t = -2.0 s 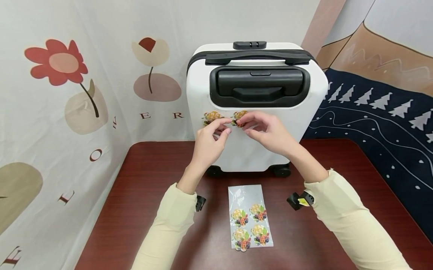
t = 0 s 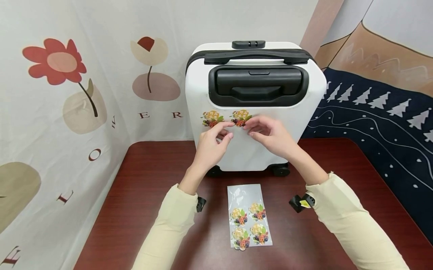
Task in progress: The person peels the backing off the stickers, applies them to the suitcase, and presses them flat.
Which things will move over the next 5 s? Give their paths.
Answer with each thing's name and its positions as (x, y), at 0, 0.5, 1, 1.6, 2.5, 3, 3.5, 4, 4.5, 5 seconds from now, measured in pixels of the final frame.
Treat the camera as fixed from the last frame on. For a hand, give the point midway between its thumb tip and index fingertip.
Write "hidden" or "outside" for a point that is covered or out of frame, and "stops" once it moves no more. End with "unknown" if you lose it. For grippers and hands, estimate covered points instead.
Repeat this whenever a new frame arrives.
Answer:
left hand: (228, 130) (230, 136) (227, 152) (220, 177) (221, 202) (223, 204) (223, 206) (224, 208) (225, 206) (226, 202)
right hand: (242, 130) (242, 134) (246, 144) (254, 172) (259, 205) (260, 207) (261, 206) stops

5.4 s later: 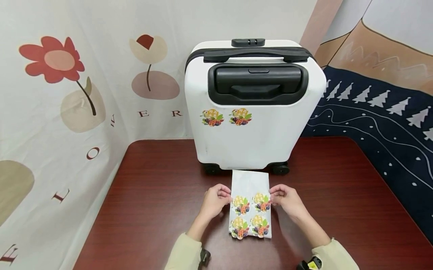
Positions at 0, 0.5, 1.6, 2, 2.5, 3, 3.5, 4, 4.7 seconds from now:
colorful fruit sticker: (241, 205) (241, 201) (242, 199) (243, 199) (243, 200) (244, 201) (244, 200) (244, 198) (244, 196)
right hand: (265, 196) (265, 192) (248, 191) (244, 195) (243, 197) (242, 198) (245, 199) stops

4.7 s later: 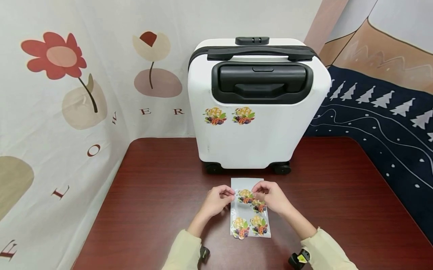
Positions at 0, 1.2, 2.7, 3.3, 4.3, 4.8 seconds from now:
colorful fruit sticker: (246, 196) (248, 192) (260, 145) (265, 130) (273, 116) (274, 115)
left hand: (228, 197) (233, 193) (243, 145) (248, 131) (257, 118) (258, 118)
right hand: (247, 195) (250, 190) (263, 143) (270, 127) (279, 114) (277, 113)

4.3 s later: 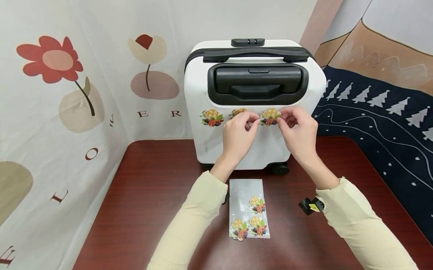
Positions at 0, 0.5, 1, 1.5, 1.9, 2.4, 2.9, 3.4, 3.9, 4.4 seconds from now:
left hand: (253, 119) (255, 119) (254, 121) (254, 124) (253, 126) (253, 127) (254, 127) (254, 128) (255, 130) (251, 138)
right hand: (275, 115) (274, 114) (273, 114) (276, 114) (262, 113) (264, 125) (267, 114) (271, 120) (274, 119) (274, 130)

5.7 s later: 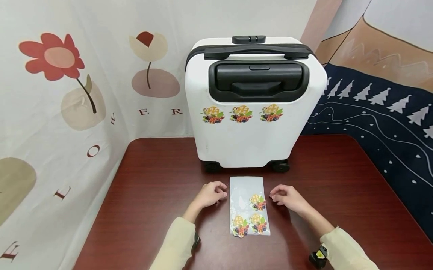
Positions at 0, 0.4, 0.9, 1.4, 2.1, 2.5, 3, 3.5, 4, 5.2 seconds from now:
translucent sticker backing sheet: (248, 205) (248, 205) (248, 204) (248, 204) (248, 202) (248, 198) (244, 194) stops
colorful fruit sticker: (258, 202) (258, 202) (257, 201) (257, 201) (257, 200) (258, 197) (253, 193) stops
right hand: (266, 196) (264, 195) (261, 194) (261, 194) (259, 200) (261, 197) (261, 191) (259, 189) (257, 190) (257, 193)

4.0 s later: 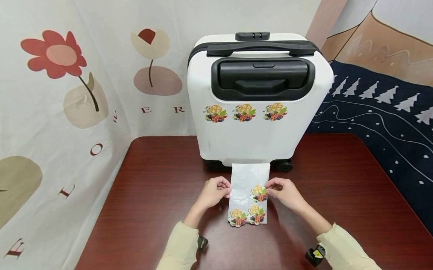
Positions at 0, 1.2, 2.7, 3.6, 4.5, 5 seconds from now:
translucent sticker backing sheet: (249, 194) (248, 195) (245, 202) stops
colorful fruit sticker: (259, 194) (258, 194) (257, 188) (247, 189) (240, 171) (230, 155)
left hand: (224, 191) (223, 191) (224, 189) (232, 187) (225, 171) (215, 156)
right hand: (260, 190) (260, 193) (258, 190) (249, 189) (242, 170) (233, 154)

